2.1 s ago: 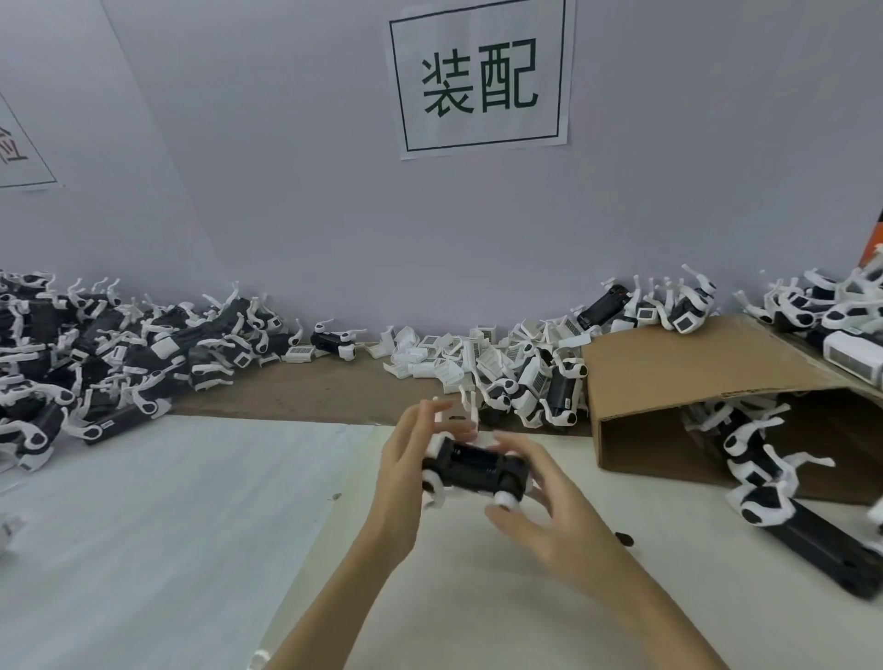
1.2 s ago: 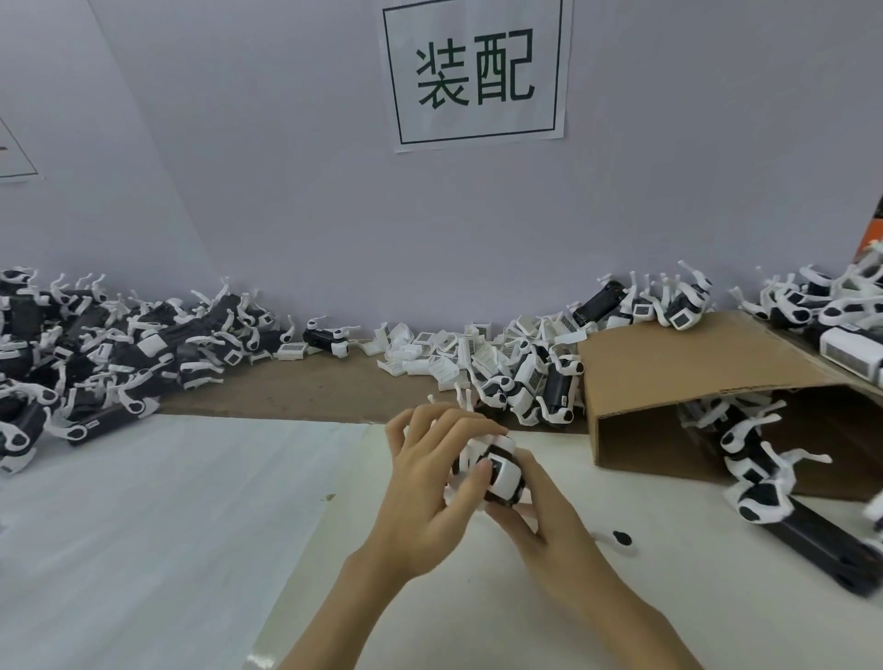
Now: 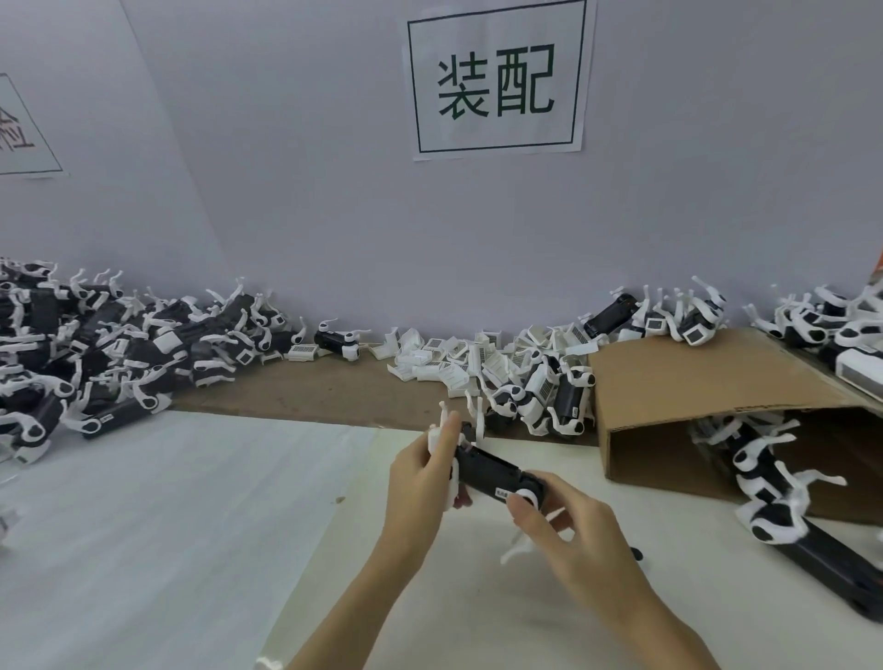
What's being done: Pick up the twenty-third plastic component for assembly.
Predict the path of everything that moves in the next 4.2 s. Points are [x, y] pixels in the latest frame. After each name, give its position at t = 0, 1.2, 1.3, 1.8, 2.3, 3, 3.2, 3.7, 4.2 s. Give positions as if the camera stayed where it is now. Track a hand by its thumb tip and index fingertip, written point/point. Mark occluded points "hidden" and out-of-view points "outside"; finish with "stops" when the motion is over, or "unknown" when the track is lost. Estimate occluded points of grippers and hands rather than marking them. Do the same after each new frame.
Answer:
black and white toy robot dog: [490, 475] [410, 458] [401, 455] [397, 457] [468, 491] [481, 497] [477, 496] [480, 486] [490, 485]
white plastic cover with barcode: hidden hidden hidden [477, 392] [521, 469] [514, 468] [489, 474] [486, 466] [496, 467]
left hand: [452, 412]/[475, 464] [353, 422]/[394, 434] [344, 423]/[386, 432] [335, 425]/[376, 442] [411, 430]/[450, 454] [436, 424]/[469, 457] [435, 421]/[469, 456] [460, 425]/[475, 448] [475, 436]/[488, 449]
right hand: [517, 498]/[504, 483] [453, 396]/[451, 378] [458, 400]/[453, 383] [474, 414]/[482, 369] [546, 457]/[515, 438] [528, 441]/[517, 433] [475, 475]/[475, 428] [474, 500]/[487, 436] [487, 504]/[487, 440]

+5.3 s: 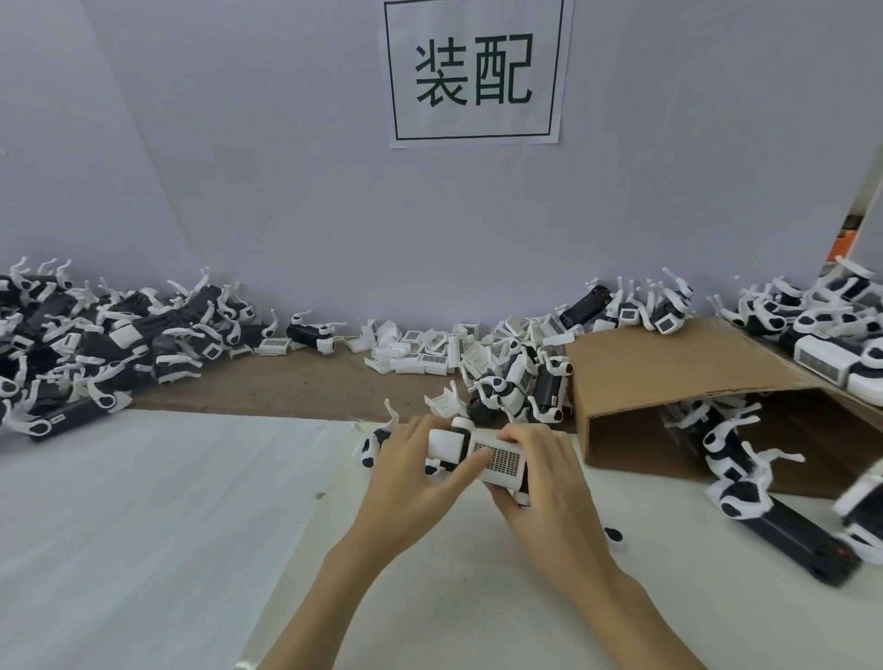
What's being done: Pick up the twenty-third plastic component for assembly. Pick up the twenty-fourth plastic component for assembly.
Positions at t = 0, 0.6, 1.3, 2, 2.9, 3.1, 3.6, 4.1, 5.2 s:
black and white toy robot dog: [477, 457] [473, 475] [471, 479] [751, 273] stops
white plastic cover with barcode: [498, 461] [485, 485] hidden hidden hidden hidden hidden hidden hidden
black and white toy robot dog: [381, 443] [381, 443] [381, 443] [402, 450] [459, 454] [459, 449] [440, 455] [429, 463] [375, 472]
white plastic cover with barcode: [446, 402] [446, 402] [446, 402] [446, 402] [446, 402] [446, 402] [446, 402] [446, 402] [424, 400]
left hand: [480, 443]/[466, 439] [482, 452]/[468, 440] [468, 420]/[454, 435] [371, 451]/[367, 413] [438, 423]/[449, 439] [436, 426]/[432, 413] [409, 430]/[427, 436] [364, 396]/[417, 426] [314, 416]/[357, 435]
right hand: [485, 487]/[499, 442] [494, 466]/[475, 460] [479, 492]/[479, 443] [597, 348]/[554, 362] [501, 436]/[495, 430] [483, 450]/[479, 442] [489, 483]/[459, 420] [433, 497]/[449, 439] [444, 428]/[421, 390]

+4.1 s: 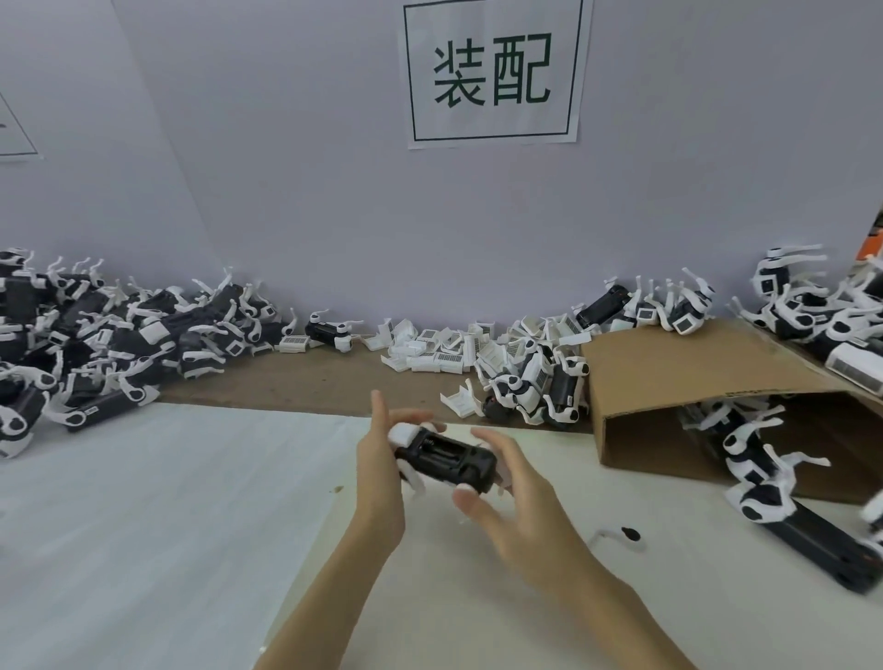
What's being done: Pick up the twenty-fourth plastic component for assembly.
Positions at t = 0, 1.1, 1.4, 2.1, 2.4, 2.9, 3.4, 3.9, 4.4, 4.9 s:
black and white toy robot dog: [446, 459] [392, 467] [387, 464] [439, 484] [479, 485] [490, 483] [471, 472] [480, 472] [485, 471] [488, 476]
white plastic cover with barcode: [462, 401] [440, 398] [440, 413] [500, 453] [557, 465] [541, 443] [487, 470] [483, 458] [490, 457] [497, 475]
left hand: [382, 392]/[434, 423] [333, 411]/[375, 430] [331, 411]/[371, 429] [389, 405]/[430, 442] [444, 404]/[464, 437] [461, 415]/[467, 421] [423, 406]/[444, 427] [440, 407]/[455, 426] [475, 418]/[470, 427] [484, 439]/[484, 430]
right hand: [450, 492]/[465, 435] [459, 426]/[437, 388] [460, 417]/[443, 389] [501, 453]/[519, 435] [547, 427]/[541, 430] [522, 432]/[534, 429] [464, 496]/[481, 449] [472, 491]/[478, 433] [479, 489]/[486, 428] [499, 465]/[476, 456]

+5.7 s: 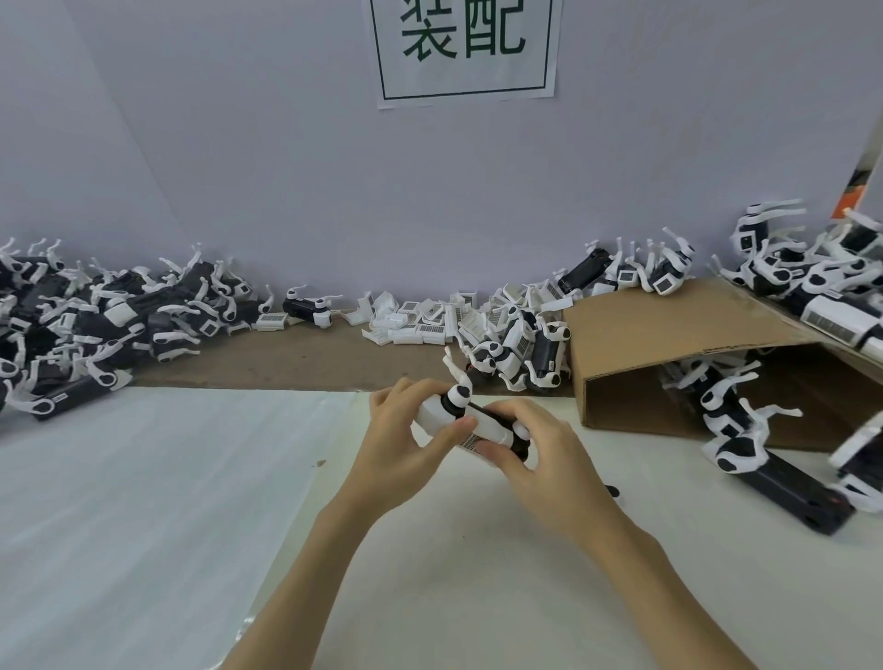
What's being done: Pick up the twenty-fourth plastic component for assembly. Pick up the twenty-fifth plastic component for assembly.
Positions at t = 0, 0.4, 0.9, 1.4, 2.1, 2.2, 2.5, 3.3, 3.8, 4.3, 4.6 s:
black and white toy robot dog: [476, 424] [467, 439] [469, 444] [483, 427] [453, 425] [454, 428] [646, 218] hidden hidden hidden hidden
white plastic cover with barcode: [486, 432] [477, 450] [485, 447] hidden hidden hidden hidden hidden hidden hidden hidden
black and white toy robot dog: [306, 309] [306, 309] [306, 309] [306, 309] [306, 309] [306, 309] [306, 309] [311, 303] [338, 317] [454, 404] [476, 423]
left hand: [475, 416]/[468, 401] [474, 418]/[468, 412] [476, 425]/[468, 418] [454, 376]/[471, 409] [443, 383]/[449, 409] [413, 372]/[446, 417] [351, 369]/[414, 400] [340, 322]/[336, 301] [341, 340]/[337, 338] [430, 441]/[411, 441] [434, 448]/[418, 423]
right hand: [476, 443]/[480, 413] [471, 435]/[469, 443] [467, 449]/[458, 439] [475, 447]/[471, 420] [485, 421]/[474, 454] [483, 418]/[473, 463] [667, 267]/[558, 301] [441, 355]/[411, 365] [437, 354]/[408, 367] [496, 354]/[462, 390] [503, 425]/[494, 421]

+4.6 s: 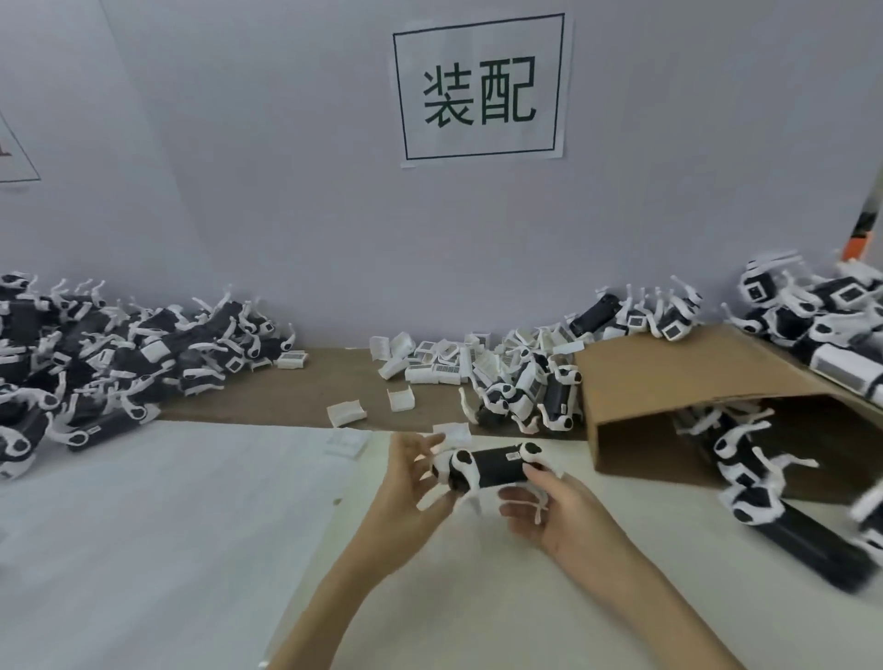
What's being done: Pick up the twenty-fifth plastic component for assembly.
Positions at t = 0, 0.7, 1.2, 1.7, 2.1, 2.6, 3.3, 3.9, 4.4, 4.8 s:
black and white toy robot dog: [490, 467] [495, 459] [488, 468] [487, 468] [474, 466] [496, 460] [439, 488] [488, 458] [511, 470] [499, 473]
left hand: [448, 490]/[433, 465] [484, 456]/[482, 434] [433, 414]/[469, 425] [473, 439]/[451, 417] [443, 426]/[472, 417] [469, 431]/[485, 427] [369, 421]/[431, 454] [474, 452]/[459, 417] [521, 478]/[507, 429] [449, 431]/[488, 447]
right hand: [516, 469]/[507, 464] [534, 446]/[514, 465] [503, 503]/[506, 440] [503, 483]/[510, 453] [511, 464]/[474, 487] [534, 463]/[516, 438] [464, 539]/[472, 445] [529, 457]/[513, 446] [511, 496]/[504, 437] [491, 503]/[508, 448]

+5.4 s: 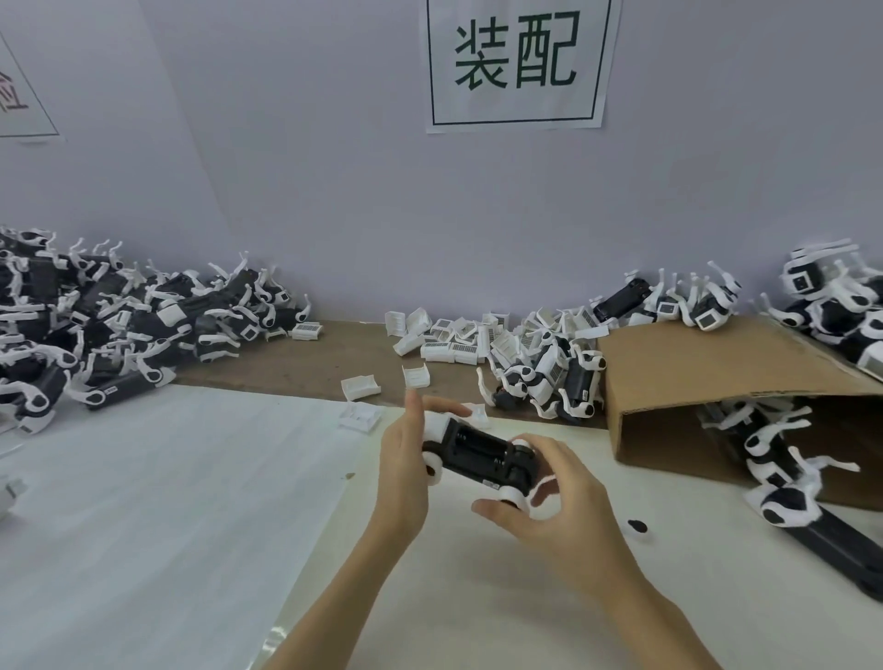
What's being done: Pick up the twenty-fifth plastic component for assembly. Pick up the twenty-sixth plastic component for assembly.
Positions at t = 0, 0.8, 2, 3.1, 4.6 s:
black and white toy robot dog: [479, 455] [389, 420] [500, 471] [505, 481] [602, 356]
white plastic cover with barcode: [475, 413] [463, 425] [585, 440] [520, 474] [602, 350]
left hand: [411, 390]/[469, 420] [343, 411]/[367, 418] [449, 425]/[473, 456] [480, 422]/[490, 461] [429, 392]/[454, 401]
right hand: [475, 509]/[503, 451] [468, 435]/[470, 418] [577, 471]/[575, 417] [530, 484]/[515, 429] [594, 359]/[594, 372]

